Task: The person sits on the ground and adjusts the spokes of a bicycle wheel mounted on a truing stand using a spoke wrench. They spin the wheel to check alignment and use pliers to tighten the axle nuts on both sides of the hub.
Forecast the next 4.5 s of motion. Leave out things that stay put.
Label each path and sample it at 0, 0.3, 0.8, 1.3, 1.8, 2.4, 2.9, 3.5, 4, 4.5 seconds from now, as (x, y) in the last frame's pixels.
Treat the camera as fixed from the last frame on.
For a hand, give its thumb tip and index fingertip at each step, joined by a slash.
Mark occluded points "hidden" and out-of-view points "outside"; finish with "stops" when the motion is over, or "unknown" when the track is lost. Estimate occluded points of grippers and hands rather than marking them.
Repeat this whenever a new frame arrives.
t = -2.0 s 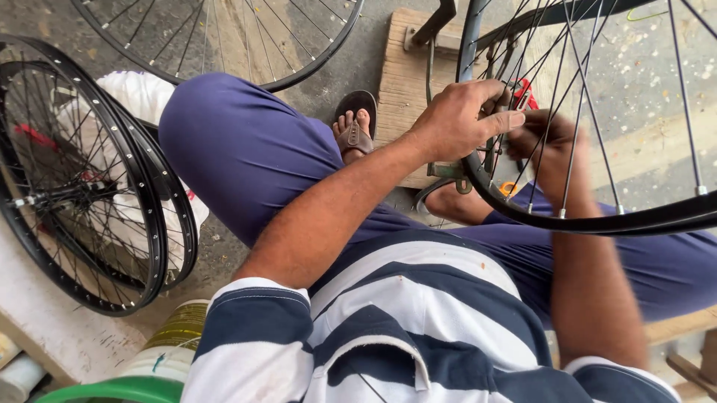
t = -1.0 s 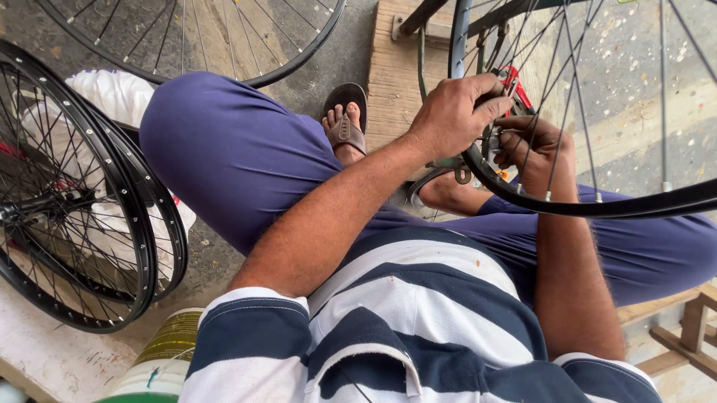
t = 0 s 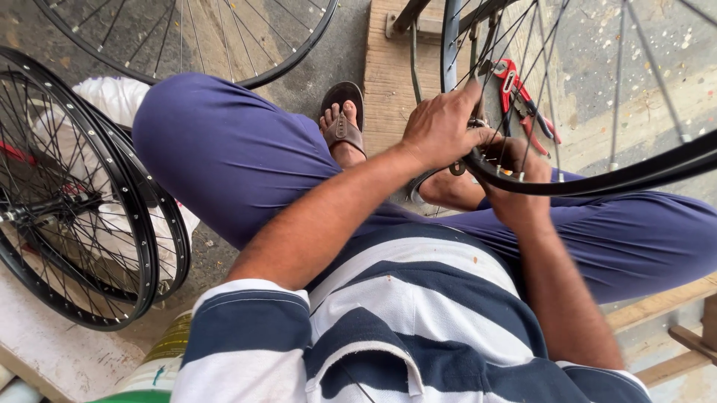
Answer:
black spoked bicycle wheel: (583, 87) (587, 80) (602, 75) (593, 72) (592, 86) (582, 86) (584, 84) (592, 72) stops
small round metal spoke wrench: (477, 124) (503, 168) (494, 132) (504, 150) (494, 151) (473, 132) (484, 139) (497, 148) (469, 131) (490, 145)
left hand: (493, 130)/(473, 104) (505, 149)/(491, 128) (512, 146)/(488, 114) (512, 163)/(521, 134) (498, 88)/(492, 81) (495, 108)/(491, 105) (489, 142)/(477, 111) (492, 138)/(497, 129) (477, 124)/(475, 114) (485, 144)/(505, 134)
right hand: (474, 159)/(488, 147) (488, 182)/(492, 166) (489, 176)/(493, 165) (520, 183)/(520, 167) (499, 162)/(496, 136) (473, 145)/(481, 121) (475, 169)/(482, 156) (509, 182)/(507, 174) (517, 180)/(525, 167) (557, 191)/(568, 181)

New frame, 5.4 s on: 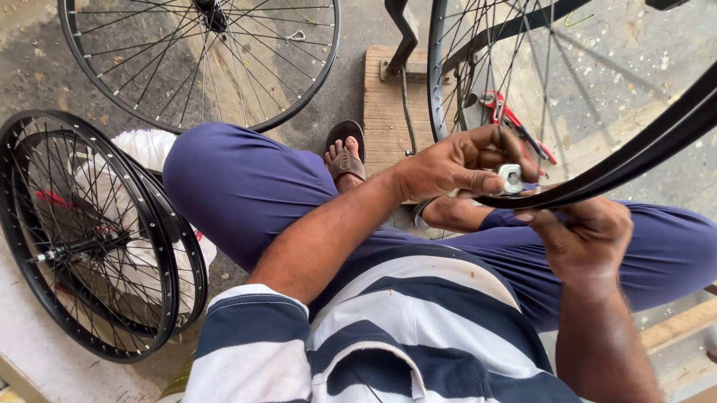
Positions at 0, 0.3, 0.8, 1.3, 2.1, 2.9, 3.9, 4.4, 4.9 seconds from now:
black spoked bicycle wheel: (560, 95) (562, 98) (554, 99) (554, 101) (551, 98) (554, 106) (546, 107) stops
small round metal spoke wrench: (511, 177) (499, 176) (503, 160) (477, 156) (470, 159) (472, 166) (485, 174) (485, 137) (471, 157)
left hand: (498, 186)/(521, 159) (490, 167)/(491, 148) (483, 133)/(483, 128) (483, 173)/(484, 155) (491, 120)/(477, 98) (494, 132)/(473, 89) (500, 134)/(479, 111) (485, 117)/(475, 101) (486, 114)/(462, 71)
right hand: (522, 207)/(528, 198) (516, 183)/(505, 162) (504, 162)/(499, 144) (487, 182)/(490, 163) (478, 163)/(474, 147) (483, 157)/(479, 141) (485, 177)/(475, 146) (483, 142)/(480, 129) (478, 159)/(478, 143)

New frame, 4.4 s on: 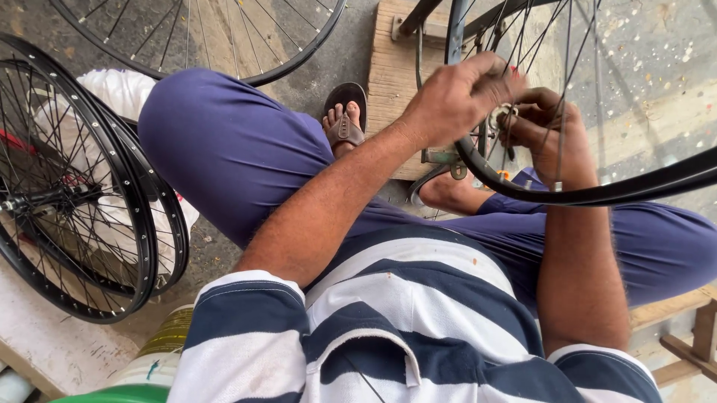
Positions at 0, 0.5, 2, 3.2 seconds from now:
small round metal spoke wrench: (504, 115) (488, 137) (489, 156) (469, 127)
left hand: (515, 94)/(502, 74) (516, 91)/(490, 37) (523, 90)/(498, 54) (489, 95)/(485, 95)
right hand: (501, 121)/(500, 106) (496, 140)/(497, 122) (488, 161)/(495, 138) (469, 131)/(479, 114)

